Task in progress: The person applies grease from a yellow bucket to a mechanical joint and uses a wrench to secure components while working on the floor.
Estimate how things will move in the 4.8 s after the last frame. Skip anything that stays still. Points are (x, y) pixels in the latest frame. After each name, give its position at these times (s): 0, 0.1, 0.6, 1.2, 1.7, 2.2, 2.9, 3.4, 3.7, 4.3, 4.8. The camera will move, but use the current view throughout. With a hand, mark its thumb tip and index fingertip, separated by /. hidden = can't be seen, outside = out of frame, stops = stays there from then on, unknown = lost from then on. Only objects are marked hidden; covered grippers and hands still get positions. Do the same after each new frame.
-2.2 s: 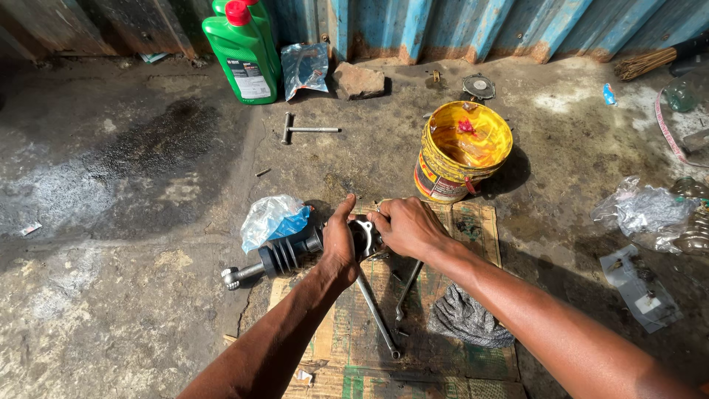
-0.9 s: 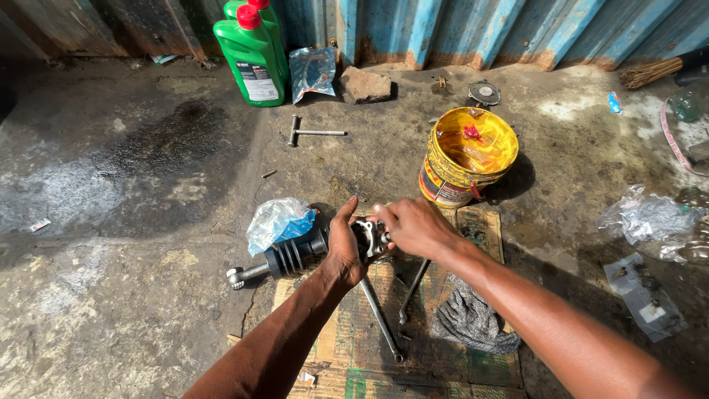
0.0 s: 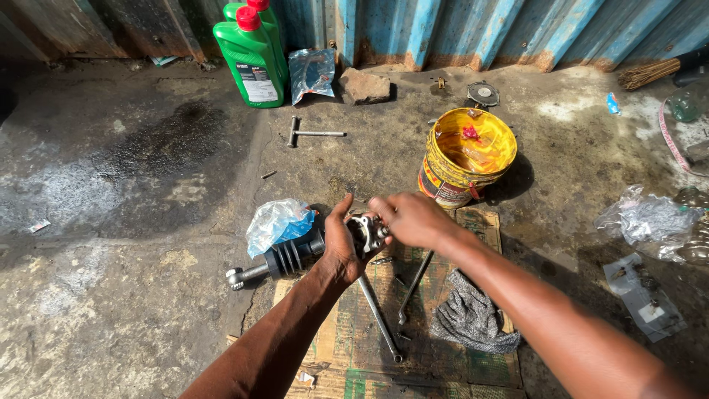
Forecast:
grey rag: (473, 315) (473, 315) (473, 315) (473, 315) (473, 315) (473, 315) (473, 315) (473, 315) (473, 315) (447, 277) (450, 289)
left hand: (348, 195)/(372, 213) (339, 196)/(365, 211) (329, 200)/(364, 209) (330, 202)/(357, 209) (332, 200)/(360, 209) (330, 202)/(353, 209) (335, 199)/(351, 208) (333, 201)/(348, 208) (336, 203)/(355, 211) stops
right hand: (379, 206)/(387, 221) (402, 212)/(394, 204) (375, 238)/(377, 229) (375, 239)/(375, 230) (370, 238)/(375, 231) (369, 237)/(376, 233) (372, 231)/(385, 242) (376, 229)/(386, 244) (375, 226)/(387, 253) (482, 276)/(462, 240) (459, 288)/(457, 269)

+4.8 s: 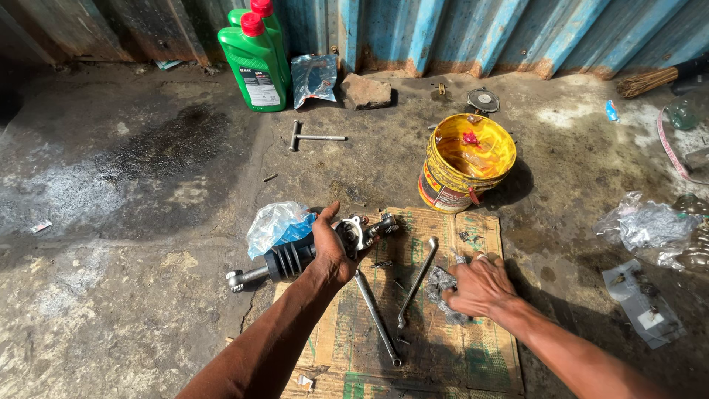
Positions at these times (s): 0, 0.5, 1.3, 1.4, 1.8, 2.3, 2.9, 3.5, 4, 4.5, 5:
grey rag: (448, 293) (450, 303) (444, 314) stops
long silver socket wrench: (376, 317) (376, 317) (378, 320) (385, 309) (406, 273) (394, 237) (399, 290) (402, 208) (409, 208) (378, 235) (399, 284)
left hand: (334, 205)/(360, 217) (335, 207)/(359, 219) (322, 208)/(347, 222) (322, 208)/(347, 221) (326, 205)/(353, 219) (349, 211)/(367, 234) (359, 211)/(373, 236) (364, 215)/(377, 245) (359, 207)/(370, 238) stops
right hand: (457, 293)/(455, 274) (452, 300)/(463, 287) (353, 285)/(359, 289) (370, 262)/(372, 266) (401, 256)/(393, 232) (385, 243)/(385, 244) (379, 243)/(377, 256) (381, 259)/(383, 249) (381, 251)/(380, 244) (382, 234)/(386, 239) (372, 236)/(376, 253)

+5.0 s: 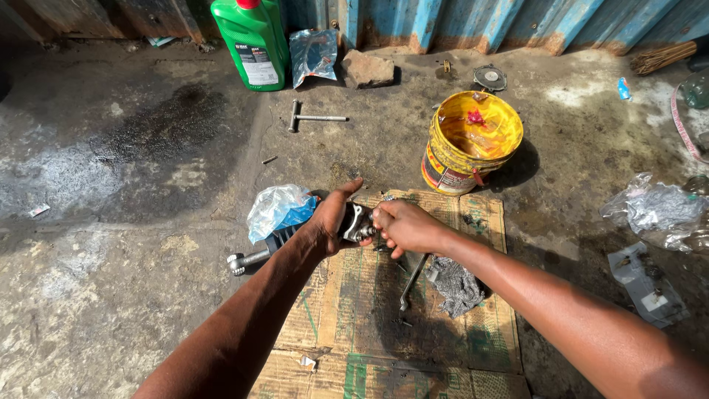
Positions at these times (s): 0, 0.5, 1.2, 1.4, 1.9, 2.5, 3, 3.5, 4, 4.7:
long silver socket wrench: (401, 260) (411, 192) (405, 204) (399, 237) (404, 199) (408, 207) (398, 263) (407, 198) (403, 230) (408, 226)
left hand: (357, 180)/(369, 210) (364, 192)/(374, 221) (358, 198)/(367, 228) (358, 195)/(367, 226) (359, 198)/(366, 227) (359, 199)/(367, 224) (356, 197)/(364, 224) (361, 207)/(372, 216) (358, 194)/(366, 222) (357, 196)/(368, 220)
right hand: (374, 212)/(377, 229) (374, 233)/(378, 226) (367, 239)/(375, 235) (367, 233)/(378, 240) (369, 241)/(378, 231) (368, 240)/(377, 232) (376, 224)/(383, 233) (373, 245)/(373, 240) (379, 227)/(387, 232) (382, 235)/(390, 238)

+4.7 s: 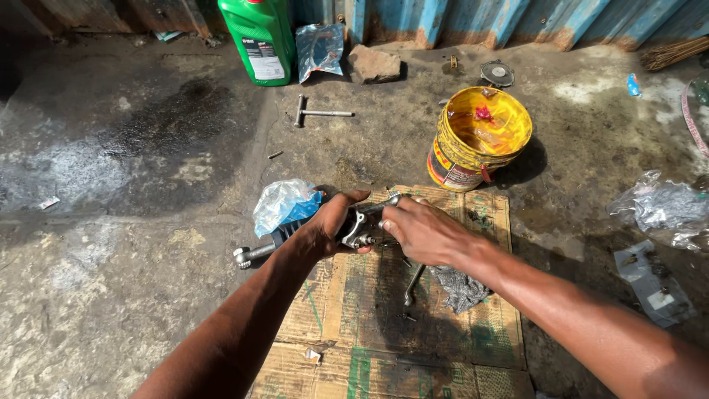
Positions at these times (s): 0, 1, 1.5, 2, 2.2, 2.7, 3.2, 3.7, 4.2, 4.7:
long silver socket wrench: (415, 219) (408, 177) (419, 194) (397, 270) (413, 214) (398, 271) (406, 177) (418, 201) (390, 276) (408, 176)
right hand: (389, 228)/(397, 232) (387, 223)/(385, 217) (386, 219)/(395, 222) (380, 213)/(376, 228) (387, 219)/(395, 224) (379, 214)/(376, 233) (380, 232)/(387, 220) (387, 222)/(396, 225) (381, 212)/(376, 229) (382, 229)/(381, 222)

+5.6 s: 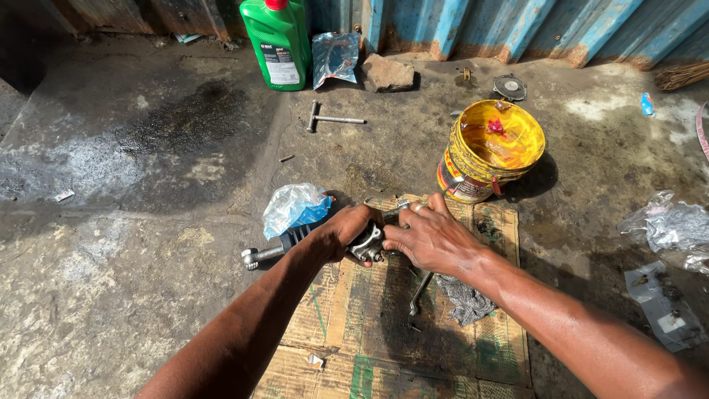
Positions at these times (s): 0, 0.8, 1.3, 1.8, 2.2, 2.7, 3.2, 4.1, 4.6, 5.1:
long silver socket wrench: (428, 202) (437, 216) (425, 226) (423, 232) (407, 271) (413, 248) (417, 245) (417, 247) (416, 257) (418, 256)
left hand: (376, 217)/(383, 232) (371, 202)/(378, 211) (364, 189)/(377, 192) (367, 185)/(380, 189) (364, 180)/(372, 176) (363, 186)/(369, 180) (367, 186)/(370, 181) (368, 186)/(372, 185) stops
right hand: (392, 248)/(398, 242) (398, 223)/(403, 223) (384, 220)/(388, 238) (391, 221)/(393, 238) (396, 213)/(391, 235) (387, 218)/(390, 225) (389, 220)/(395, 230) (389, 225)/(395, 234) stops

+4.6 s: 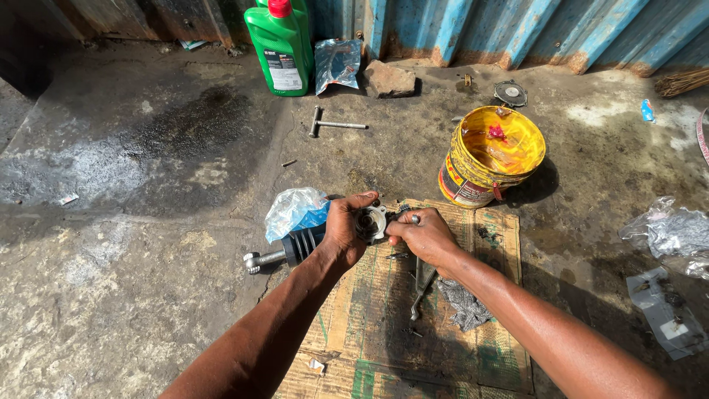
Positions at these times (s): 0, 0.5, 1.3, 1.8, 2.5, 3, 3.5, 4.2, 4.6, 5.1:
long silver socket wrench: (418, 264) (420, 263) (424, 264) (422, 265) (422, 265) (421, 263) (420, 262) (411, 261) (417, 264) (398, 279)
left hand: (369, 194)/(374, 194) (370, 194)/(375, 195) (370, 196)/(376, 196) (370, 195)/(377, 196) (372, 195)/(379, 195) (369, 193)/(375, 192) (367, 191)/(372, 193) (360, 194)/(368, 191) (357, 199)/(369, 196) (353, 196)/(362, 189)
right hand: (389, 231)/(393, 243) (390, 230)/(393, 242) (392, 231)/(395, 243) (390, 233)/(395, 246) (392, 233)/(396, 243) (391, 230)/(395, 239) (390, 231)/(392, 236) (400, 233)/(397, 217) (389, 230)/(390, 235) (383, 218)/(380, 240)

